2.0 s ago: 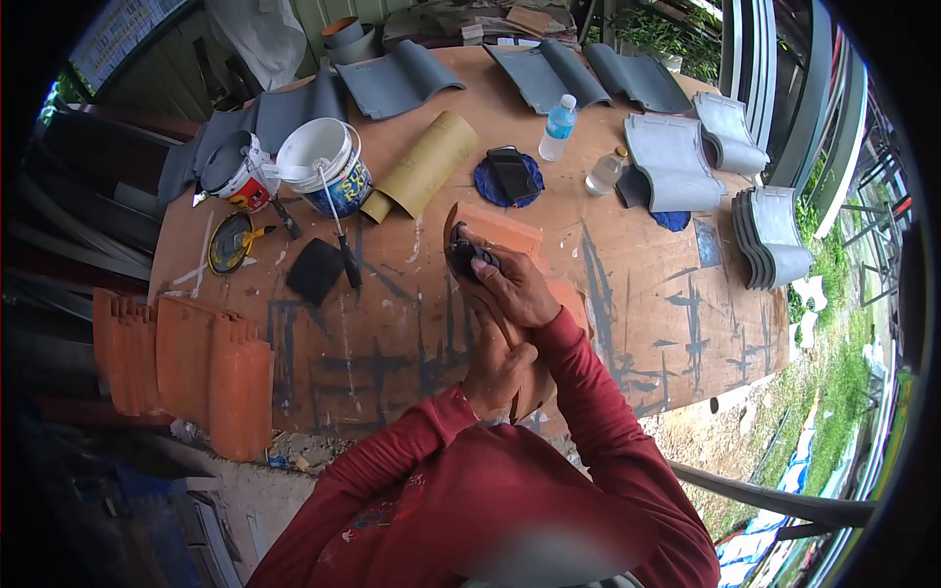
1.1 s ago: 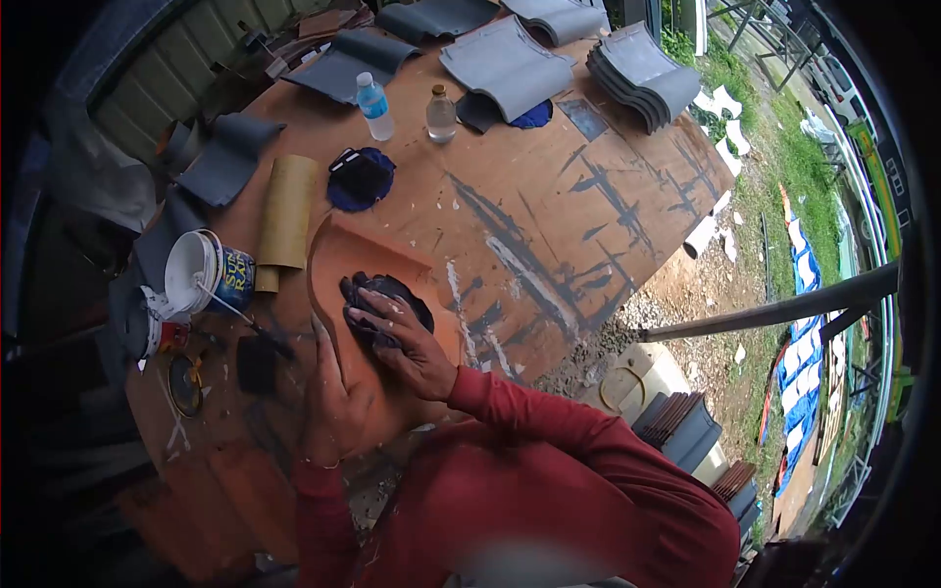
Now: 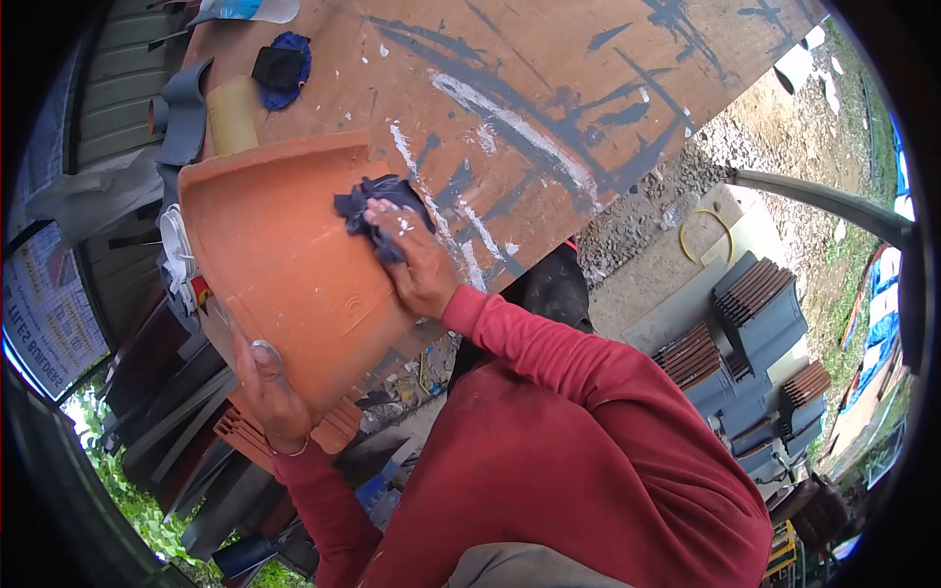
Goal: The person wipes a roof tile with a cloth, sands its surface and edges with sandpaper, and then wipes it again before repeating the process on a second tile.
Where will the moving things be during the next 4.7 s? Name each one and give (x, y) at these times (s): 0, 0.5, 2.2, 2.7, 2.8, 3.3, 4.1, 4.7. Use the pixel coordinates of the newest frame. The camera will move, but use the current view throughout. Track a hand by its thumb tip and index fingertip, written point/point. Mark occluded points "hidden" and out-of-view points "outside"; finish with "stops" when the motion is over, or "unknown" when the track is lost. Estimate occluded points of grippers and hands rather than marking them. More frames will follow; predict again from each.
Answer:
orange clay roof tile: (301, 265) (303, 270) (456, 218) (506, 220) (498, 232) (412, 235) stops
dark navy wiping cloth: (382, 215) (376, 185) hidden (555, 378) (534, 387) (490, 402) (382, 221) (352, 190)
left hand: (258, 345)/(235, 306) (240, 348)/(237, 289) (407, 347)/(416, 317) (353, 324)/(384, 302) (353, 322)/(394, 298) (332, 282)/(326, 259) (345, 330)/(338, 318) (345, 339)/(339, 327)
right hand: (388, 252)/(372, 209) (379, 204)/(373, 180) (397, 349)/(393, 310) (559, 342)/(575, 301) (551, 338)/(546, 316) (482, 400)/(484, 365) (385, 221)/(370, 190) (346, 186)/(349, 172)

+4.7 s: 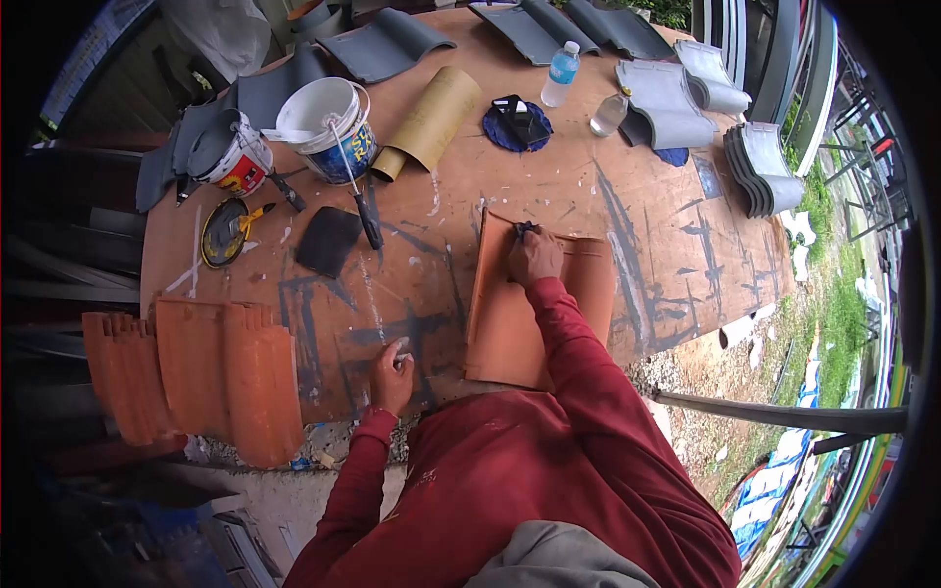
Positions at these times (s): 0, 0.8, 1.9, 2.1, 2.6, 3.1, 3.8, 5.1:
orange clay roof tile: (537, 304) (537, 304) (537, 304) (537, 304) (537, 304) (537, 304) (538, 309) (366, 354)
dark navy wiping cloth: (523, 247) (522, 244) (562, 394) (523, 344) (489, 362) (524, 381) (567, 411) (469, 417)
left hand: (408, 351)/(404, 337) (413, 333)/(412, 321) (458, 350)/(457, 336) (443, 351)/(444, 342) (402, 379)/(403, 369) (422, 360)/(424, 349) (454, 324)/(454, 313) (318, 387)/(299, 370)
right hand: (527, 241)/(532, 235) (525, 258)/(524, 249) (571, 386)/(576, 394) (521, 360)/(531, 348) (485, 392)/(484, 359) (518, 402)/(510, 373) (607, 389)/(598, 394) (430, 406)/(454, 395)

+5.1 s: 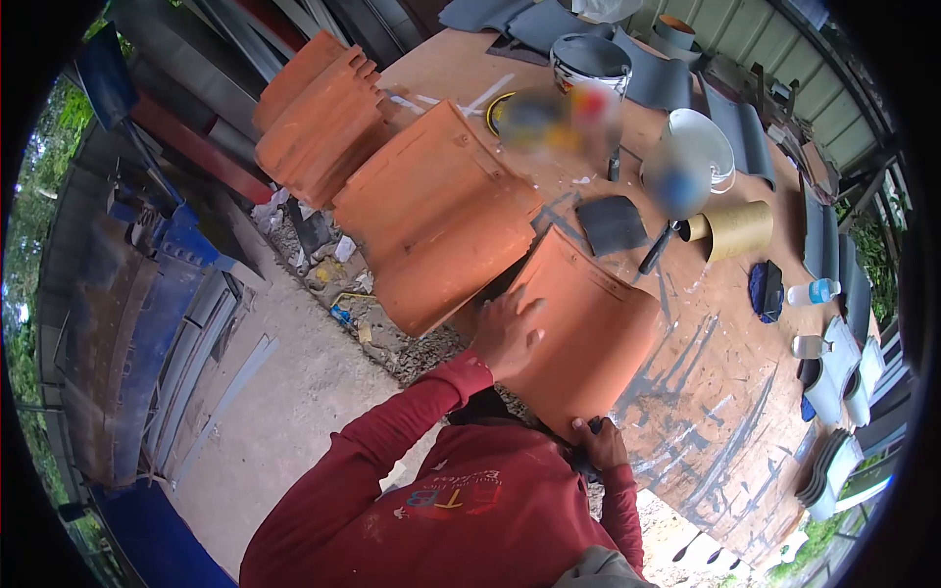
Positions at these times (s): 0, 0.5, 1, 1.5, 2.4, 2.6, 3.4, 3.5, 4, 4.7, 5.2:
orange clay roof tile: (576, 335) (637, 352) stops
orange clay roof tile: (434, 213) (442, 216) (434, 220) (640, 354) (748, 472) (743, 452) (725, 399) (724, 401) (728, 412) (729, 413) (733, 406)
dark navy wiping cloth: (588, 448) (494, 351) (482, 317) (669, 444) (758, 513) (760, 507) (768, 471) (754, 459) (704, 469) (721, 466) (719, 498)
left hand: (535, 323)/(529, 295) (377, 163)/(365, 145) (368, 157)/(359, 157) (584, 317)/(566, 312) (734, 513)/(748, 483) (789, 523)/(805, 475) (743, 358)/(736, 342) (744, 353)/(737, 336) (732, 377)/(744, 361) (723, 381)/(739, 358) (724, 385)/(740, 362)
right hand: (579, 417)/(589, 422) (488, 301)/(494, 302) (477, 273)/(502, 274) (681, 423)/(684, 409) (760, 512)/(779, 494) (765, 504)/(782, 487) (762, 475)/(776, 466) (742, 466)/(760, 454) (705, 470)/(712, 460) (717, 469)/(727, 467) (717, 494)/(726, 495)

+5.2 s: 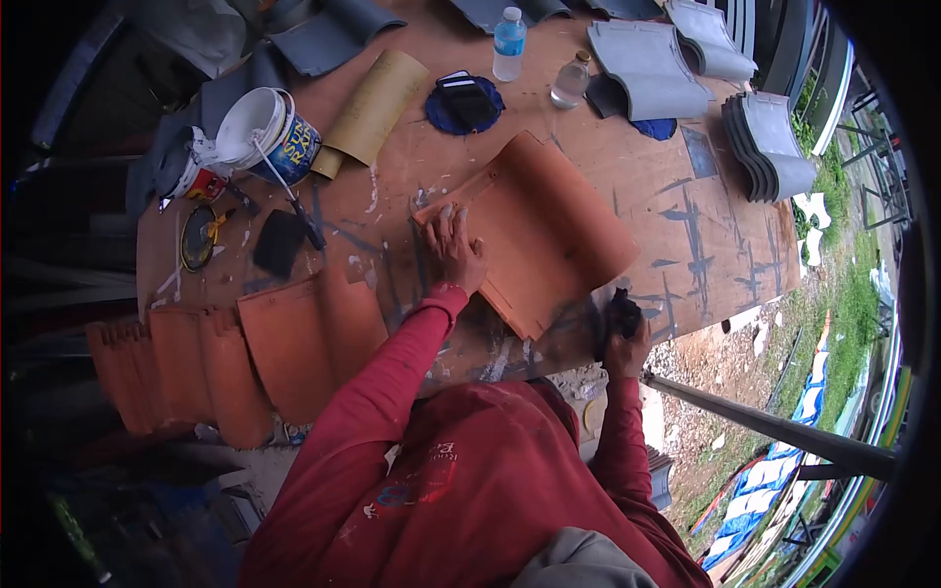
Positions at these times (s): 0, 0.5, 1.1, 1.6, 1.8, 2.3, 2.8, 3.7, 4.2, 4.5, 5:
orange clay roof tile: (526, 232) (526, 231) (526, 231) (530, 234) (526, 235) (502, 275) stops
dark navy wiping cloth: (623, 316) (600, 302) (604, 303) (604, 303) (604, 303) (647, 300) (628, 306) stops
folded black sandpaper sheet: (278, 243) (280, 238) (238, 265) (612, 354) (596, 338) (641, 303) (559, 342) (553, 349) (562, 331) (563, 330) (551, 353)
left hand: (478, 236)/(464, 205) (298, 241)/(269, 226) (239, 270)/(240, 269) (515, 309)/(529, 290) (482, 282)/(500, 264) (494, 351)/(501, 326) (534, 303)/(554, 277) (534, 301)/(554, 274) (533, 302)/(553, 274) (529, 298)/(544, 272) (528, 296)/(551, 276)
right hand: (612, 318)/(630, 306) (582, 308)/(605, 282) (594, 329)/(629, 305) (606, 356)/(614, 339) (606, 351)/(611, 329) (644, 319)/(654, 297) (547, 358)/(565, 332) (545, 366)/(562, 330) (552, 355)/(563, 319) (551, 351)/(555, 320) (540, 364)/(557, 326)

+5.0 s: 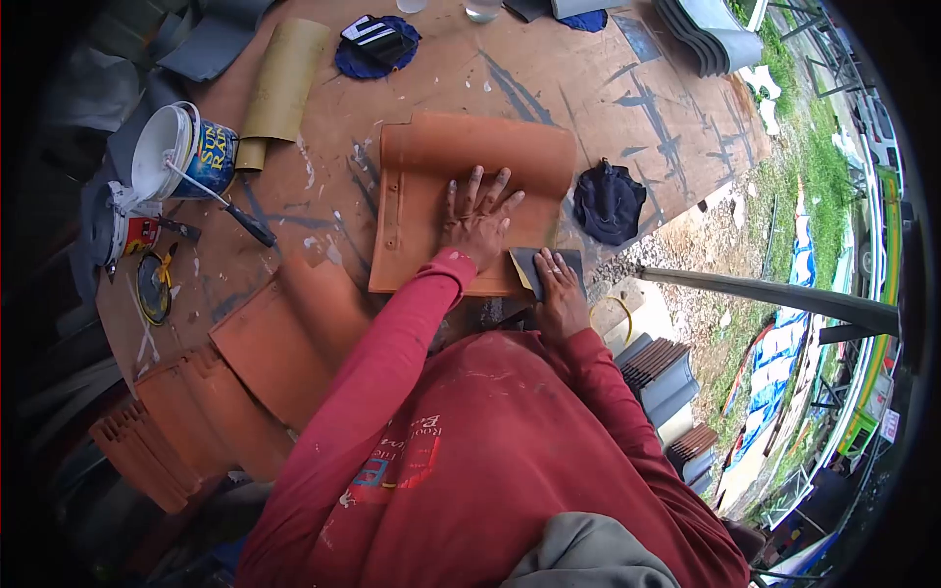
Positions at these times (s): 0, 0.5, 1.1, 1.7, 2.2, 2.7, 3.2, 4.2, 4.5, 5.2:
orange clay roof tile: (470, 201) (470, 202) (470, 204) (466, 202) (468, 200) (462, 200) (465, 198) (505, 190) (551, 165) (528, 142)
folded black sandpaper sheet: (545, 270) (543, 240) (543, 258) (539, 248) (536, 275) (537, 234) (538, 263) (577, 270) (590, 197) (570, 205)
left hand: (504, 218)/(522, 190) (506, 218)/(523, 190) (501, 218)/(519, 187) (503, 218)/(519, 189) (503, 218)/(522, 189) (506, 219)/(524, 189) (505, 217)/(524, 187) (535, 263)/(557, 245) (574, 216)/(599, 190) (547, 179)/(561, 146)
right hand: (539, 285)/(544, 241) (539, 272)/(544, 231) (541, 279)/(545, 235) (539, 275)/(547, 234) (541, 289)/(546, 246) (543, 265)/(553, 221) (546, 280)/(554, 238) (602, 303)/(617, 252) (611, 235)/(639, 181) (611, 229)/(622, 166)

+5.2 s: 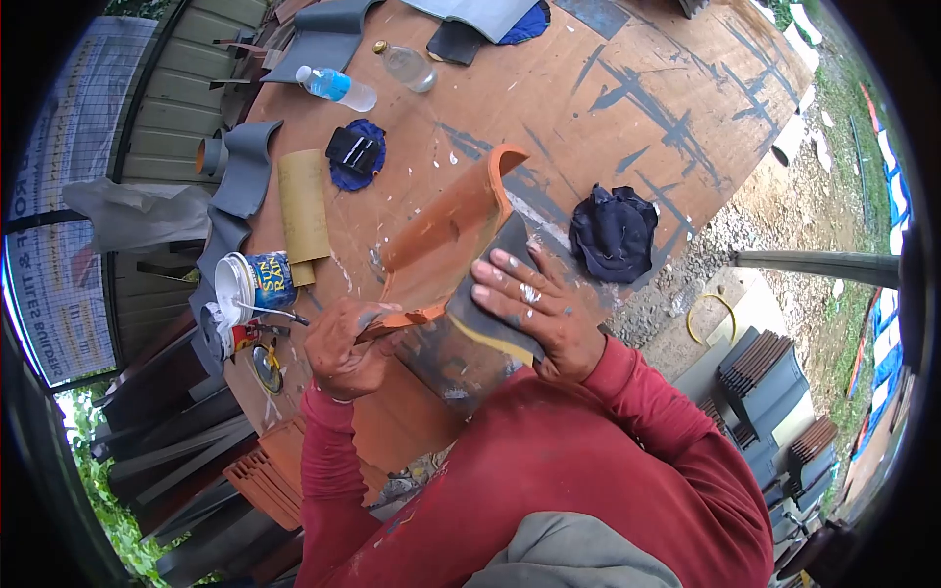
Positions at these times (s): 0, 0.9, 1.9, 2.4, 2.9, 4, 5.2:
orange clay roof tile: (441, 250) (381, 221) (487, 293) (489, 296) (475, 301) stops
dark navy wiping cloth: (613, 234) (613, 234) (615, 230) (506, 239) (507, 352) (509, 283) (470, 359)
folded black sandpaper sheet: (497, 298) (448, 179) (645, 130) stops
left hand: (404, 324)/(389, 304) (379, 219)/(355, 184) (544, 378)/(556, 357) (564, 374)/(575, 359) (444, 421)/(442, 412) (407, 388)/(398, 373) (426, 393)/(417, 381)
right hand: (507, 334)/(473, 284) (492, 215)/(477, 145) (603, 264)/(607, 221) (517, 266)/(503, 245) (495, 356)/(482, 351) (511, 298)/(492, 282) (454, 357)/(444, 353)

